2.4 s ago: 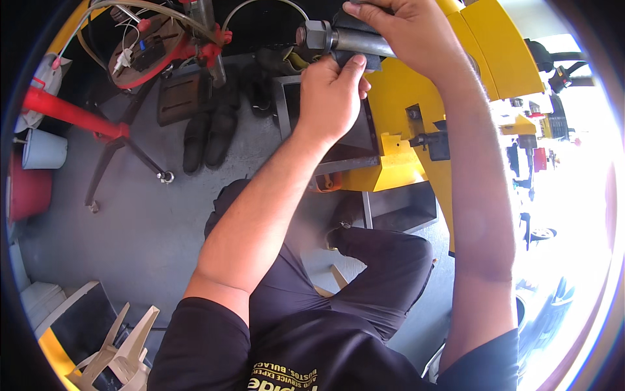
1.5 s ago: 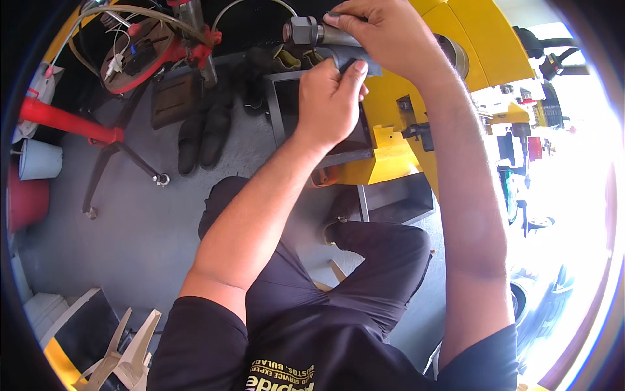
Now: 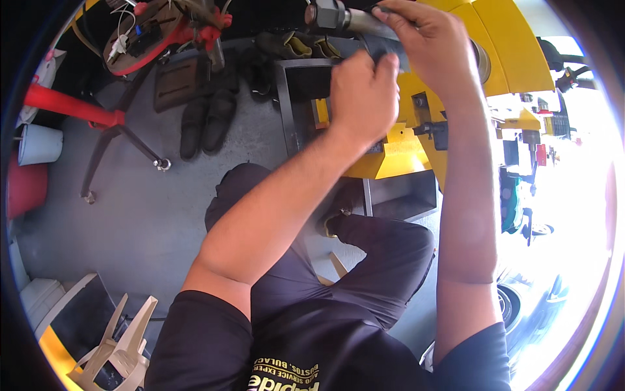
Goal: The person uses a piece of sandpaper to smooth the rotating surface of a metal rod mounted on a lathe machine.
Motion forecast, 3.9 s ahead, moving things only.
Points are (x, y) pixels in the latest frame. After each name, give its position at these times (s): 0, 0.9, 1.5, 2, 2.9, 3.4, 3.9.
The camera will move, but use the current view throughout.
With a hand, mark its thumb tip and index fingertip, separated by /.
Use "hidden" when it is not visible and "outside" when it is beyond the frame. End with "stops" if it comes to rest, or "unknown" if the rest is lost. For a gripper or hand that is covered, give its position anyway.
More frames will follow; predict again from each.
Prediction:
dark gray sandpaper: (383, 44) (391, 42) (400, 46) (429, 56) (436, 54) (432, 59) (411, 48)
left hand: (393, 56)/(393, 69) (397, 48)/(399, 63) (402, 54)/(405, 64) (438, 75)/(433, 86) (440, 63)/(440, 81) (439, 74)/(436, 82) (416, 56)/(413, 68)
right hand: (387, 18)/(381, 9) (409, 29)/(408, 21) (423, 39)/(419, 30) (430, 32)/(432, 31) (453, 38)/(454, 34) (441, 35)/(440, 33) (433, 36)/(433, 29)

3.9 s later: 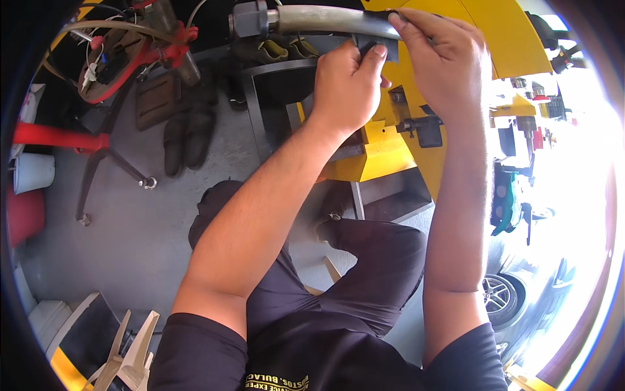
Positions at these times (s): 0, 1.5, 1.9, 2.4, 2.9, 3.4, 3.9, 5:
dark gray sandpaper: (377, 39) (293, 37) (301, 38) (298, 43) (295, 23) (305, 42) (317, 36) (398, 41)
left hand: (385, 47)/(384, 61) (309, 37)/(320, 55) (319, 39)/(329, 55) (318, 44)/(330, 61) (311, 34)/(321, 57) (323, 49)/(328, 72) (334, 43)/(338, 70) (402, 51)/(401, 72)
right hand: (398, 20)/(399, 13) (306, 17)/(305, 5) (324, 14)/(320, 3) (319, 16)/(316, 11) (326, 28)/(324, 24) (320, 12)/(317, 6) (332, 11)/(337, 1) (419, 17)/(417, 16)

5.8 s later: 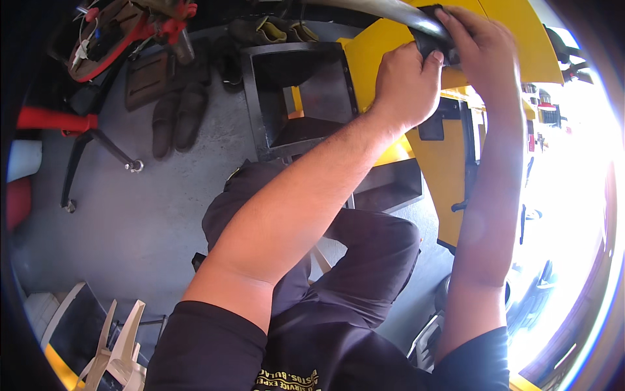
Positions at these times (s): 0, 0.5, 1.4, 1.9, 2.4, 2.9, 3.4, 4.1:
dark gray sandpaper: (432, 41) (423, 38) (381, 26) (318, 19) (410, 32) (286, 12) (314, 21) (345, 20)
left hand: (436, 56)/(434, 62) (432, 52)/(427, 74) (394, 38)/(394, 58) (329, 34)/(341, 51) (417, 47)/(412, 59) (296, 27)/outside (320, 35)/(329, 34) (354, 39)/(358, 40)
right hand: (444, 19)/(447, 14) (437, 17)/(439, 9) (402, 5)/(402, 1) outside (428, 21)/(427, 14) (327, 25)/outside outside (380, 19)/(380, 10)

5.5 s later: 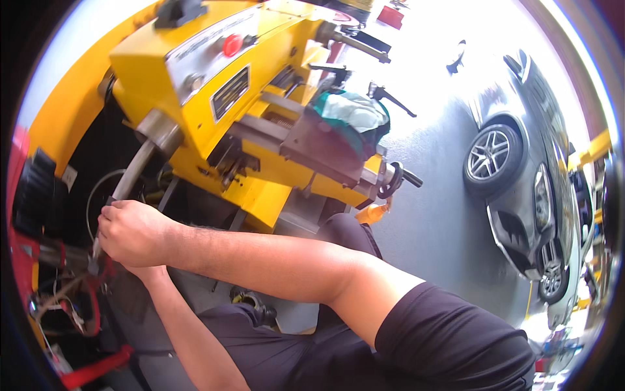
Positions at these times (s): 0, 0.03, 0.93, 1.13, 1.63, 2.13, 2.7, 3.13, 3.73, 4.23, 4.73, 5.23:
dark gray sandpaper: (109, 202) (116, 192) (125, 212) (136, 204) (134, 204) (161, 161) (127, 210) (167, 156) (128, 239) (156, 189) (129, 243) (168, 180)
left hand: (133, 217)/(133, 204) (133, 211)/(132, 197) (137, 232)/(131, 218) (158, 197)/(152, 183) (159, 203)/(158, 198) (175, 163)/(183, 162) (138, 223)/(144, 211) (180, 156)/(188, 154) (144, 221)/(142, 208) (178, 187)/(182, 185) (139, 221)/(136, 213) (182, 184)/(193, 187)
right hand: (120, 241)/(121, 233) (119, 235)/(120, 228) (129, 252)/(116, 235) (148, 210)/(137, 196) (146, 223)/(130, 210) (167, 165)/(161, 158) (134, 246)/(123, 234) (168, 156)/(164, 152) (134, 230)/(125, 226) (138, 182)/(138, 177) (121, 231)/(123, 226) (137, 169)/(142, 158)

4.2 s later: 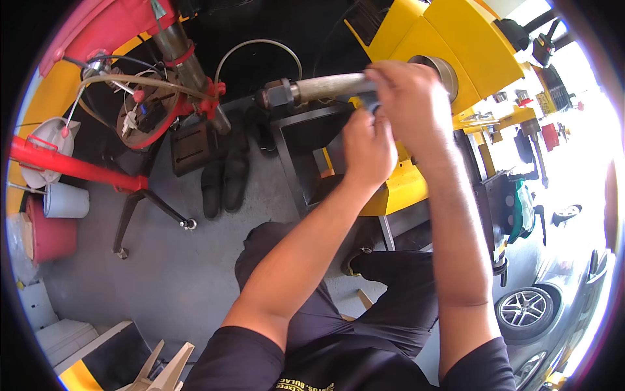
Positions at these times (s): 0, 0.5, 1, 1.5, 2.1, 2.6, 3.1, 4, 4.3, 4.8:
dark gray sandpaper: (369, 96) (299, 108) (388, 101) (405, 103) (317, 112) (395, 94) (326, 77) (362, 74) (364, 75) (334, 73)
left hand: (383, 113)/(382, 114) (332, 102)/(329, 91) (399, 118)/(399, 129) (409, 107)/(408, 118) (317, 112)/(326, 127) (405, 104)/(404, 108) (322, 91)/(326, 95) (358, 90)/(360, 83) (361, 92)/(367, 86) (329, 82)/(332, 75)
right hand: (374, 74)/(373, 70) (308, 90)/(309, 88) (371, 63)/(375, 58) (379, 63)/(382, 67) (302, 78)/(316, 76) (397, 68)/(400, 63) (352, 115)/(349, 93) (378, 104)/(382, 89) (381, 102)/(386, 90) (351, 119)/(359, 93)

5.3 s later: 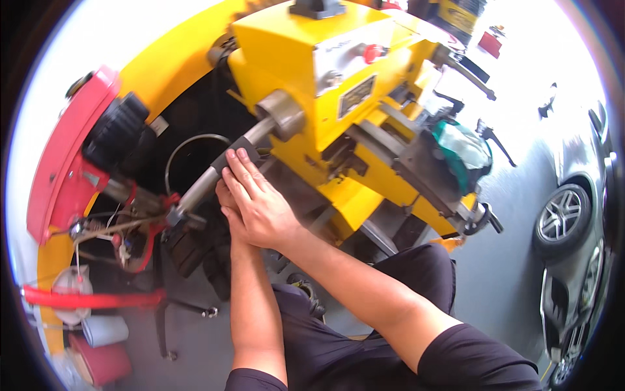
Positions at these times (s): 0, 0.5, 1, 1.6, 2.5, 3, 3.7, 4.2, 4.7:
dark gray sandpaper: (232, 153) (202, 157) (221, 170) (212, 167) (224, 155) (231, 148) (215, 161) (249, 137) (232, 148)
left hand: (245, 169)/(248, 161) (232, 182)/(235, 177) (234, 170)/(238, 167) (222, 184)/(222, 176) (233, 174)/(228, 163) (223, 192)/(224, 184) (213, 193)/(214, 180) (229, 187)/(231, 171) (244, 181)/(242, 168)
right hand: (227, 210)/(228, 173) (191, 218)/(190, 175) (228, 170)/(223, 157) (216, 214)/(206, 167) (191, 200)/(205, 156) (215, 186)/(223, 148) (192, 230)/(198, 178) (212, 200)/(230, 141) (210, 223)/(215, 159)

